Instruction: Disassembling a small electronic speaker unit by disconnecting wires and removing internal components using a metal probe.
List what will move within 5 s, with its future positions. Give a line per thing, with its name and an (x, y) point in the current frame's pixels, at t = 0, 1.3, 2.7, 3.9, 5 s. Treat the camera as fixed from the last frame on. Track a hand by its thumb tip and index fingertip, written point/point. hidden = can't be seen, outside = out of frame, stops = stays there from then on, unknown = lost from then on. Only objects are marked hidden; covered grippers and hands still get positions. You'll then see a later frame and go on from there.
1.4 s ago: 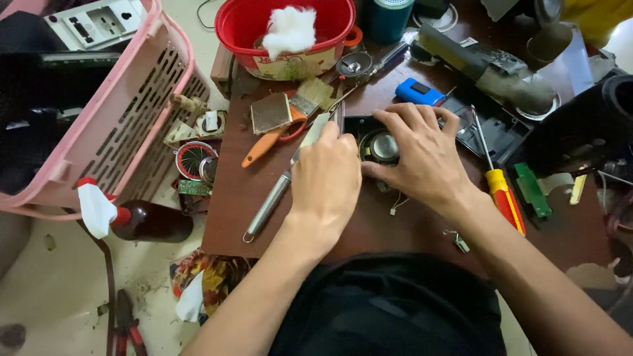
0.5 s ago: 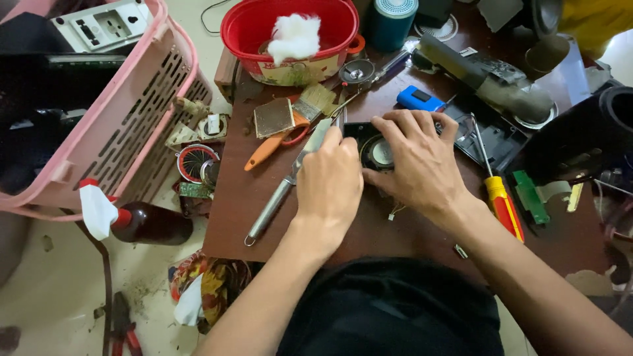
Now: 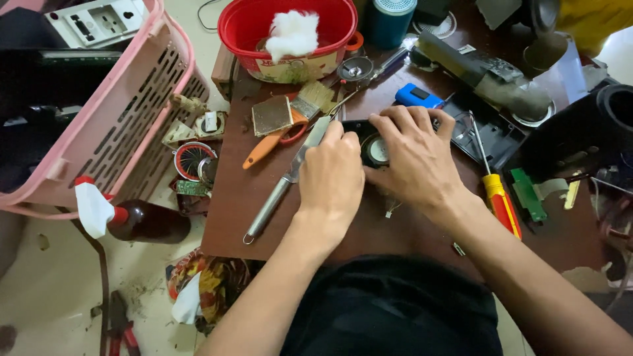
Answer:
metal tweezers with cotton tip: hidden hidden (334, 135) (332, 153) hidden
left hand: (348, 158)/(348, 152) (344, 149)/(344, 148) (329, 162)/(334, 160) (329, 167)/(332, 169) (342, 152)/(343, 152)

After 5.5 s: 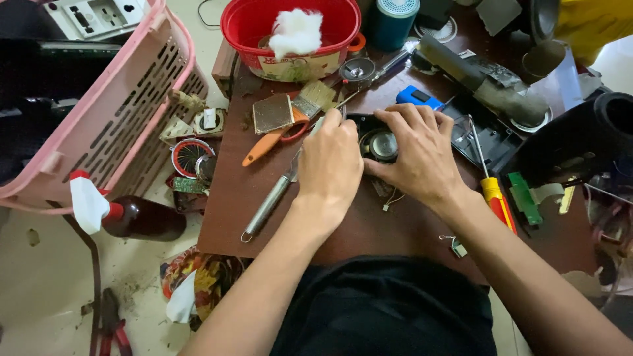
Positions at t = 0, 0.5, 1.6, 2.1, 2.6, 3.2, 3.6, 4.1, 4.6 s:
metal tweezers with cotton tip: (341, 117) (335, 120) (336, 131) (335, 144) (333, 144) (331, 132) (345, 149) (354, 151) (355, 150)
left hand: (346, 142)/(347, 140) (345, 152)/(343, 152) (337, 140)/(339, 139) (334, 152)/(332, 149) (333, 150)/(332, 148) (332, 136)/(331, 132) (344, 155)/(344, 151) (346, 160)/(346, 155) (351, 159)/(350, 152)
right hand: (362, 165)/(378, 115) (361, 164)/(377, 115) (361, 163)/(381, 116) (358, 163)/(381, 116) (359, 162)/(381, 115) (358, 163)/(380, 116) (366, 146)/(376, 115) (378, 144)/(382, 138) (377, 141)/(380, 138)

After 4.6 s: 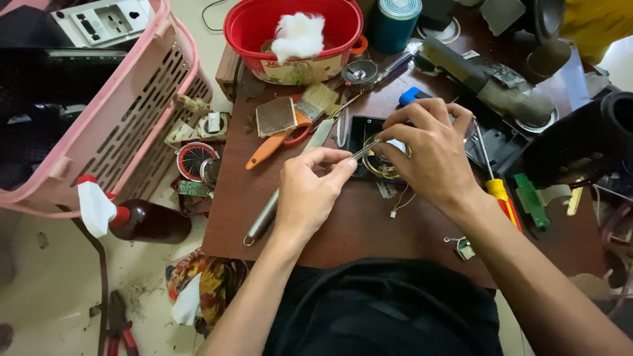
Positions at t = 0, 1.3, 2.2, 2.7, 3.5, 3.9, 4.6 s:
metal tweezers with cotton tip: (358, 154) hidden hidden hidden hidden hidden (333, 155)
left hand: (354, 163)/(353, 156) (345, 165)/(346, 161) (345, 166)/(346, 166) (348, 156)/(349, 156) (339, 178)/(342, 178) (340, 181)/(345, 177) (326, 164)/(328, 163)
right hand: (380, 144)/(383, 141) (377, 180)/(383, 111) (375, 178)/(380, 113) (375, 179)/(382, 112) (376, 182)/(386, 112) (376, 184)/(390, 112) (375, 182)/(377, 110)

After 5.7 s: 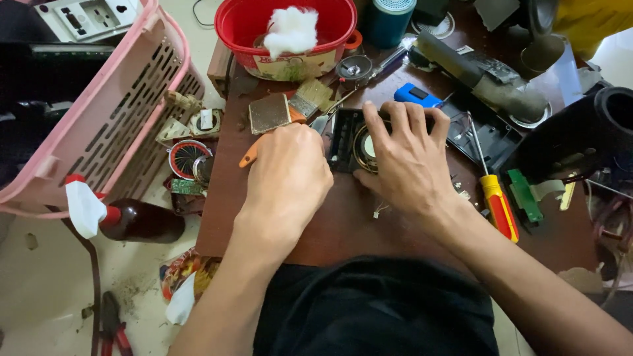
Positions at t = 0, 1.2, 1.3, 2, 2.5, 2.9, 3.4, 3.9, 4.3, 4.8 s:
black speaker housing with round driver: (373, 143) (369, 145) (368, 144) (373, 143) (379, 143) (382, 144) (385, 140) (386, 139) (387, 139) (392, 129)
metal tweezers with cotton tip: hidden hidden hidden (317, 140) (323, 138) (312, 140) (314, 149) (328, 155) (329, 155) (333, 161)
left hand: (314, 155)/(317, 170) (309, 155)/(312, 177) (308, 152)/(313, 174) (329, 152)/(340, 125) (343, 135)/(349, 125) (332, 140)/(335, 134) (337, 152)/(341, 147) (343, 156)/(346, 151) stops
right hand: (367, 177)/(369, 107) (365, 176)/(365, 110) (364, 178)/(364, 109) (362, 177)/(370, 110) (352, 169)/(376, 102) (400, 151)/(433, 143) (418, 129)/(422, 122) (427, 129)/(421, 129) (408, 141)/(417, 129) (412, 137)/(429, 110)

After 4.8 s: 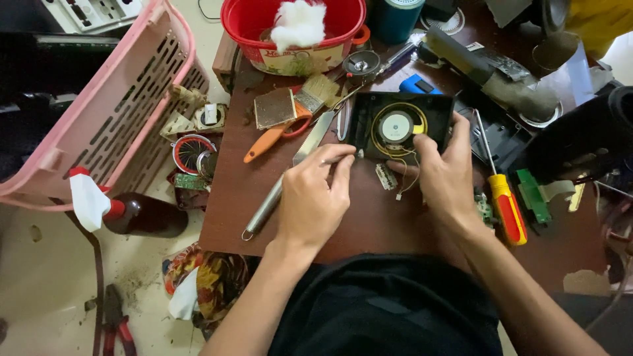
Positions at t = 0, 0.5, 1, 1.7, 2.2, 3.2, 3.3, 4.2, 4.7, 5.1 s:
metal tweezers with cotton tip: (338, 158) (344, 164) (337, 160) (337, 151) (344, 152) (347, 155) (349, 154) (310, 152) (308, 145) (314, 146)
left hand: (346, 155)/(355, 151) (354, 159)/(364, 155) (347, 157)/(353, 150) (348, 151)/(354, 148) (348, 150)/(354, 147) (347, 159)/(357, 150) (349, 159)/(361, 151) (321, 148)/(326, 147) (323, 142)/(329, 140) (327, 143)/(333, 139)
right hand: (420, 135)/(437, 108) (423, 145)/(436, 113) (413, 135)/(426, 114) (414, 150)/(442, 116) (411, 144)/(438, 111) (414, 143)/(440, 111) (414, 144)/(438, 112) (414, 145)/(442, 113) (413, 144)/(438, 112) (414, 143)/(435, 109)

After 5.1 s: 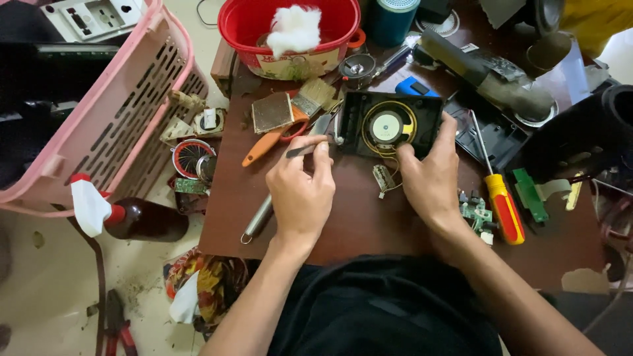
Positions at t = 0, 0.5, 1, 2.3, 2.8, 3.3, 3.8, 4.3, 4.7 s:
metal tweezers with cotton tip: (309, 148) (338, 162) (342, 162) (331, 154) (323, 149) (327, 150) (329, 153) (330, 154) (322, 156)
left hand: (322, 145)/(327, 142) (346, 155)/(352, 152) (351, 155)/(357, 152) (352, 153)/(359, 149) (337, 149)/(345, 145) (352, 152)/(361, 149) (347, 153)/(354, 150) (348, 153)/(356, 149) (339, 152)/(343, 147)

